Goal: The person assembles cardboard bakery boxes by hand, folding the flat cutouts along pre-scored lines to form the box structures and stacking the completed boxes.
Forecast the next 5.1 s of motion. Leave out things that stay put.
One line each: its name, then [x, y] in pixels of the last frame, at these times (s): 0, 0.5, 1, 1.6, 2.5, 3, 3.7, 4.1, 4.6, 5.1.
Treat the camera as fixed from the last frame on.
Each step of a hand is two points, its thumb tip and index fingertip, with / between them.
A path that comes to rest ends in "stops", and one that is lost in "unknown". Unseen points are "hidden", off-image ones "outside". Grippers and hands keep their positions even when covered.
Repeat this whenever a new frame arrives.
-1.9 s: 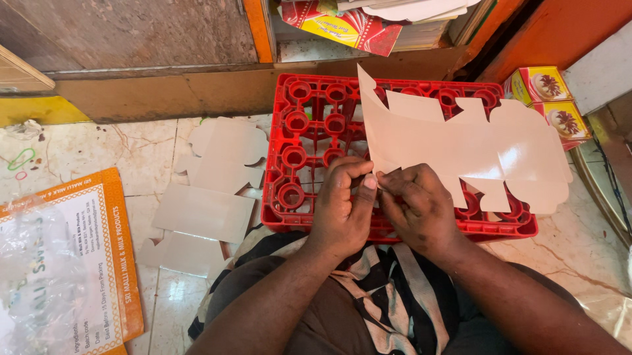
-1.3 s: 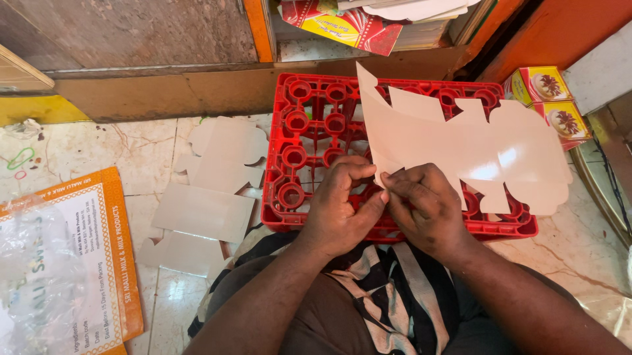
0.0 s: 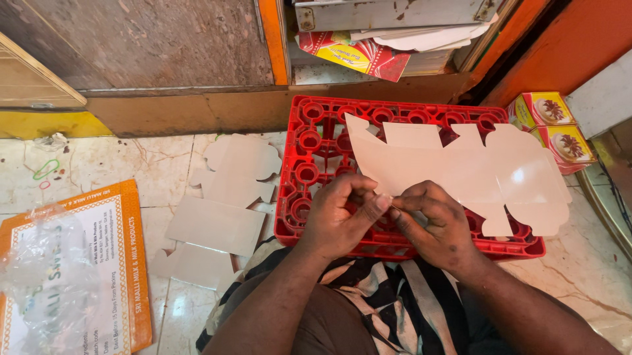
left hand: [383, 202]/[374, 190] [280, 154]/[260, 146] [298, 155]/[296, 148] [385, 206]/[382, 196] [376, 201]/[388, 202] [385, 200]/[387, 184] [337, 173]/[326, 172] [334, 167]/[315, 157] [377, 196]/[373, 180] [386, 206]/[378, 174]
right hand: [394, 215]/[393, 206] [392, 215]/[389, 206] [388, 227]/[385, 214] [394, 214]/[398, 205] [395, 212]/[401, 207] [400, 210]/[400, 205] [397, 215]/[401, 212] stops

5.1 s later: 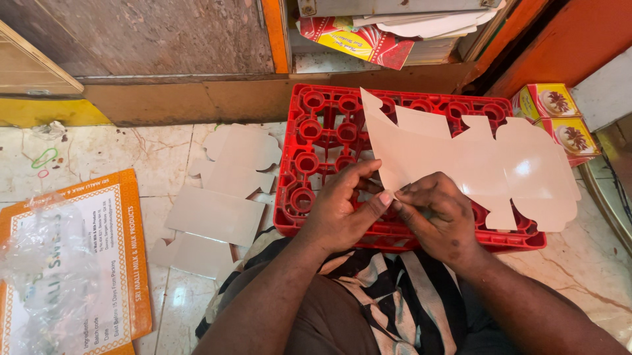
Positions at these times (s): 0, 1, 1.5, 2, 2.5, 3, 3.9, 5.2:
white cardboard box cutout with red printed side: [468, 167] [414, 166] [389, 153] [376, 150] [345, 145] [449, 145] [434, 132] [427, 136]
left hand: [388, 198]/[380, 165] [317, 169]/[306, 161] [380, 215]/[365, 168] [423, 254]/[412, 197] [415, 237]/[415, 223] [408, 239]/[407, 232] [405, 220]/[402, 215] [394, 203]/[388, 197]
right hand: [398, 207]/[404, 202] [482, 168]/[501, 141] [462, 183]/[498, 155] [474, 161]/[482, 150] [457, 202]/[445, 177] [463, 238]/[459, 216] [440, 227]/[444, 212] [443, 224]/[453, 209]

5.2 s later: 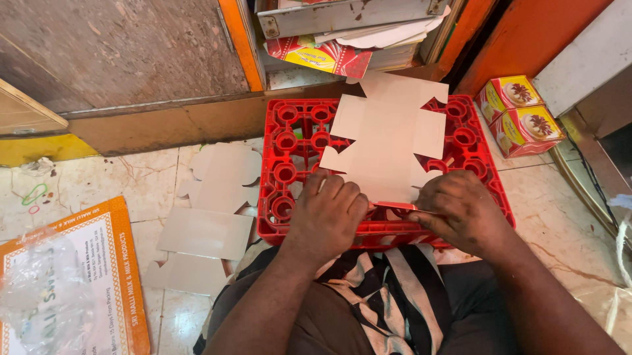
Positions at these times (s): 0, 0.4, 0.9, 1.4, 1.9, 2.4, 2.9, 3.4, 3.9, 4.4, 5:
white cardboard box cutout with red printed side: [387, 140] [384, 146] [421, 177] [436, 164] [435, 166] [431, 156] [467, 143] [431, 154] [436, 152] [407, 163] [408, 160]
left hand: [363, 205]/[358, 200] [397, 250]/[375, 214] [371, 214]/[366, 208] [358, 218]/[365, 185] [354, 181]/[346, 173] [365, 196]/[358, 169] [358, 217]/[334, 184] [387, 230]/[368, 178] [362, 217]/[338, 176] [382, 219]/[358, 176] [376, 215]/[356, 177]
right hand: [413, 221]/[419, 205] [435, 208]/[408, 188] [430, 236]/[429, 227] [400, 210]/[391, 194] [377, 181]/[386, 166] [357, 224]/[361, 177] [405, 185]/[415, 149] [374, 219]/[373, 175] [397, 215]/[400, 166] [385, 225]/[388, 179] [392, 208]/[385, 187]

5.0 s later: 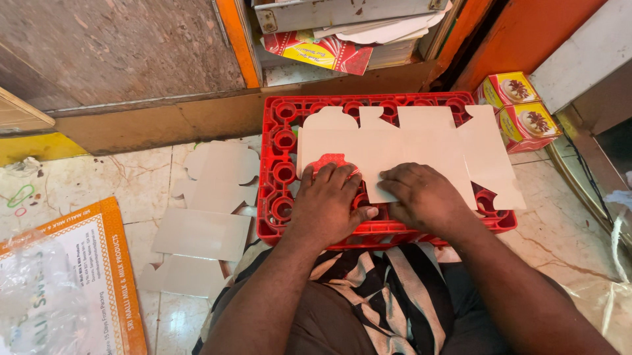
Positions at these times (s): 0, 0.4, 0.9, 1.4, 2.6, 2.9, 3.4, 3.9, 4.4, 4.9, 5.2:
white cardboard box cutout with red printed side: [407, 158] [411, 158] [404, 156] [403, 153] [372, 155] [373, 153] [376, 153] [373, 154] [365, 148] [329, 159] [327, 160]
left hand: [376, 213]/[355, 175] [379, 219]/[355, 179] [382, 222]/[351, 179] [362, 200]/[335, 172] [393, 213]/[366, 171] [387, 204]/[358, 172] [386, 210]/[359, 175] [380, 205]/[356, 176] [366, 209]/[341, 180] [387, 217]/[367, 179] [388, 216]/[367, 177]
right hand: [391, 206]/[384, 185] [387, 177]/[390, 159] [370, 208]/[367, 172] [403, 201]/[398, 167] [394, 214]/[389, 176] [415, 205]/[399, 180] [395, 182]/[400, 170] [387, 209]/[382, 175] [408, 199]/[412, 163] [436, 216]/[421, 178] [422, 185]/[420, 175]

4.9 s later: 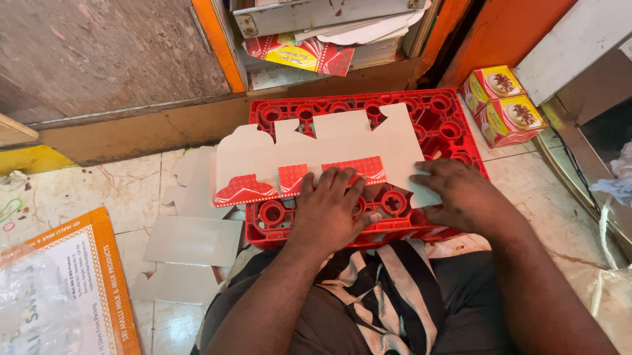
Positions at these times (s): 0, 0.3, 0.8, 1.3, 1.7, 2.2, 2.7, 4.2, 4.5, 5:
white cardboard box cutout with red printed side: [320, 160] [318, 160] [317, 159] [290, 177] [292, 173] [299, 151] [378, 162] [333, 159] [332, 159] [335, 144]
left hand: [378, 215]/[358, 178] [380, 214]/[358, 177] [379, 216]/[357, 177] [370, 210]/[368, 206] [371, 202]/[357, 202] [382, 210]/[352, 207] [375, 216]/[381, 200] [360, 227]/[346, 195] [360, 219]/[343, 194] [361, 208]/[344, 181]
right hand: [427, 213]/[412, 176] [413, 183]/[411, 173] [402, 181]/[403, 169] [390, 195]/[397, 194] [393, 200]/[404, 194] [414, 208]/[432, 208] [395, 306]/[393, 268] [417, 197]/[411, 171] [418, 181]/[407, 167] [412, 181]/[407, 173]

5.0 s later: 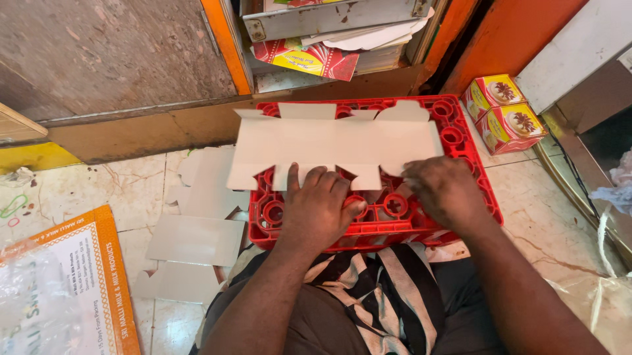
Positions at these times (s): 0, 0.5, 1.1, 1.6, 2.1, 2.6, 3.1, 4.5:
white cardboard box cutout with red printed side: [336, 146] [296, 187] [294, 179] [292, 176] [293, 175] [310, 167] [316, 164] [330, 163]
left hand: [361, 208]/[344, 182] [355, 196]/[350, 193] [355, 182]/[335, 148] [353, 181]/[333, 148] [344, 187]/[338, 155] [345, 227]/[338, 180] [344, 173]/[343, 157] [333, 183]/[331, 160]
right hand: [410, 183]/[406, 175] [390, 190]/[385, 180] [358, 235]/[360, 176] [387, 214]/[389, 164] [352, 238]/[347, 178] [356, 235]/[362, 167] [375, 222]/[375, 174] [345, 227]/[341, 184]

